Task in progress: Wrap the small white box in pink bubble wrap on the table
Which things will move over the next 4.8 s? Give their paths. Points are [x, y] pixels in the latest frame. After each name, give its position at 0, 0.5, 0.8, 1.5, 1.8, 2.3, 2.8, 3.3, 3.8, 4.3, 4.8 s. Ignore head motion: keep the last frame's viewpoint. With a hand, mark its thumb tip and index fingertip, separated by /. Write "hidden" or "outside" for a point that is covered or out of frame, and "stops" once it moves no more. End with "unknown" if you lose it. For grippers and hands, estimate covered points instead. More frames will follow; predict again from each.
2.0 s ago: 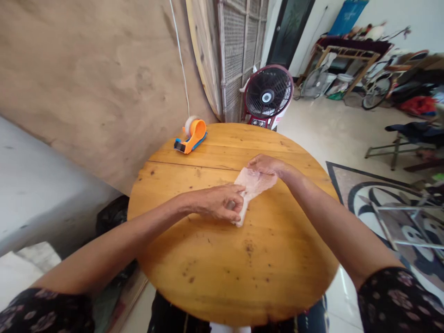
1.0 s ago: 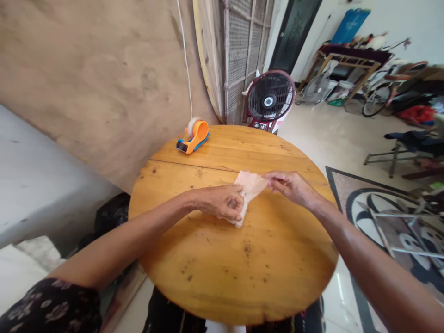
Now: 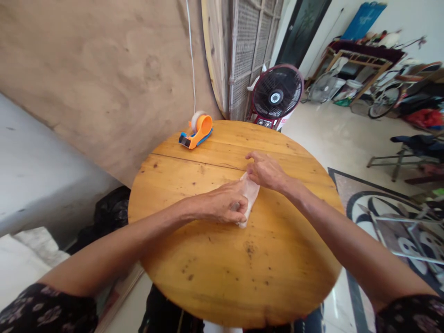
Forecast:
pink bubble wrap: [249, 194] [249, 192] [249, 193] [248, 193] [248, 191] [246, 191] [246, 192] [244, 191] stops
right hand: [250, 174]/[250, 176] [259, 181]/[264, 171] [251, 178]/[259, 181] [251, 178]/[254, 170] [253, 178]/[254, 170] [250, 176]/[251, 174] [248, 175]/[246, 173] [247, 175]/[245, 171] [244, 170]/[247, 164] [243, 172]/[245, 166] [246, 182]/[249, 173]

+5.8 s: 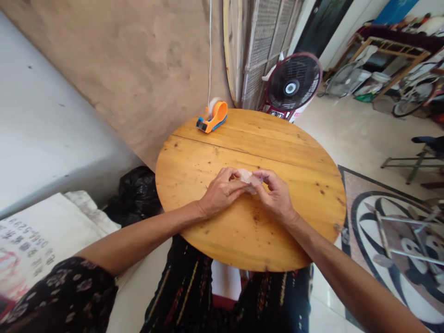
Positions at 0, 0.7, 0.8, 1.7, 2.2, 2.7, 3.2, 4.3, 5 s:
left hand: [243, 189]/[251, 186] [239, 188]/[254, 164] [241, 187]/[254, 169] [242, 184]/[249, 179] [242, 184]/[249, 181] [240, 185]/[250, 184] [247, 181]/[246, 183] [251, 178]/[247, 166] [252, 180]/[253, 175]
right hand: [254, 183]/[253, 176] [255, 190]/[250, 181] [256, 190]/[250, 181] [256, 191]/[248, 184] [258, 195]/[247, 190] [259, 196]/[252, 186] [259, 193]/[254, 179] [260, 183]/[260, 179] [259, 186]/[258, 178]

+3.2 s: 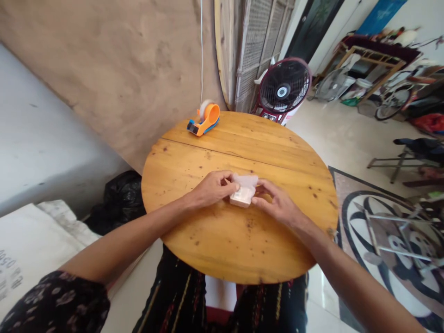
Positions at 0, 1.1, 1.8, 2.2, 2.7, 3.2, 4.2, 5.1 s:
left hand: [240, 188]/[238, 189] [243, 184]/[240, 171] [244, 186]/[246, 180] [243, 188]/[244, 180] [243, 189]/[244, 181] [242, 189]/[244, 181] [241, 190]/[239, 184] [241, 186]/[240, 182]
right hand: [251, 200]/[246, 185] [253, 189]/[253, 184] [252, 193]/[250, 184] [252, 193]/[252, 181] [258, 182]/[255, 176] [248, 173]/[247, 176] [248, 172]/[250, 176] [250, 178]/[245, 183]

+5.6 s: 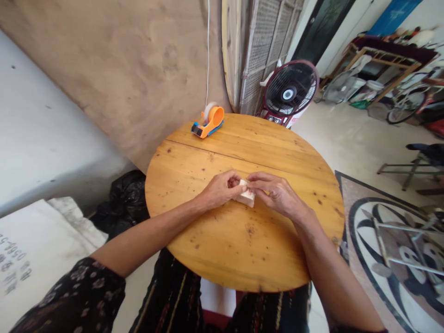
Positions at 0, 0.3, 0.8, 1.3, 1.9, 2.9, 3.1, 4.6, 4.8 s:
left hand: [247, 188]/[243, 185] [247, 188]/[245, 180] [242, 190]/[247, 174] [243, 201]/[256, 177] [248, 200]/[251, 189] [250, 199]/[252, 191] [248, 198]/[250, 191] [247, 192]/[248, 176] [247, 193]/[250, 174]
right hand: [254, 189]/[244, 190] [262, 190]/[254, 192] [267, 188]/[264, 180] [249, 208]/[248, 177] [250, 200]/[250, 185] [252, 182]/[247, 183] [253, 177]/[248, 181] [267, 185]/[259, 186] [278, 177]/[274, 175]

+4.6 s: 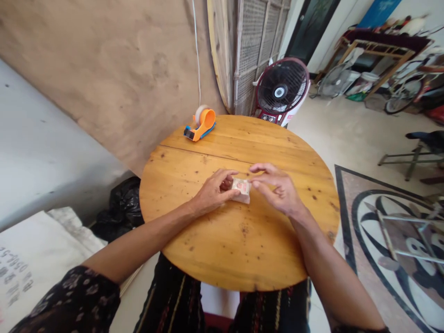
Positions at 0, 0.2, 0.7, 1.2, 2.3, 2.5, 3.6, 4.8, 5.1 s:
left hand: [238, 192]/[239, 175] [238, 192]/[241, 173] [239, 198]/[240, 175] [237, 196]/[241, 181] [239, 196]/[242, 180] [237, 208]/[237, 171] [227, 193]/[235, 186] [226, 192]/[232, 192] [223, 192]/[233, 187]
right hand: [256, 183]/[248, 185] [266, 174]/[262, 173] [250, 193]/[246, 177] [246, 198]/[240, 192] [246, 198]/[243, 172] [249, 200]/[248, 169] [243, 200]/[245, 193] [246, 199]/[244, 194] [247, 201]/[245, 188]

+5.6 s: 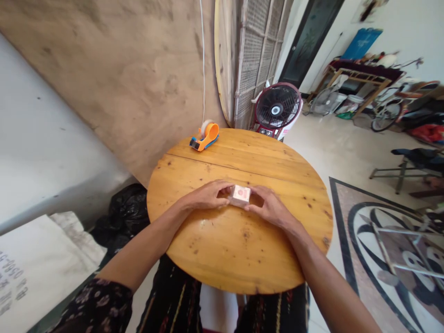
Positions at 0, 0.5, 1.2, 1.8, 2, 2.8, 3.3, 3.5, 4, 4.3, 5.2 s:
left hand: [227, 202]/[236, 192] [229, 202]/[236, 189] [228, 200]/[236, 197] [235, 202]/[238, 189] stops
right hand: [245, 208]/[245, 188] [243, 206]/[244, 189] [247, 205]/[245, 199] [254, 189]/[250, 183] [248, 185]/[246, 178] [249, 186]/[244, 181] [243, 179]/[243, 182] [242, 182]/[242, 188] [242, 197]/[238, 194] [248, 197]/[244, 199] [242, 204]/[244, 186]

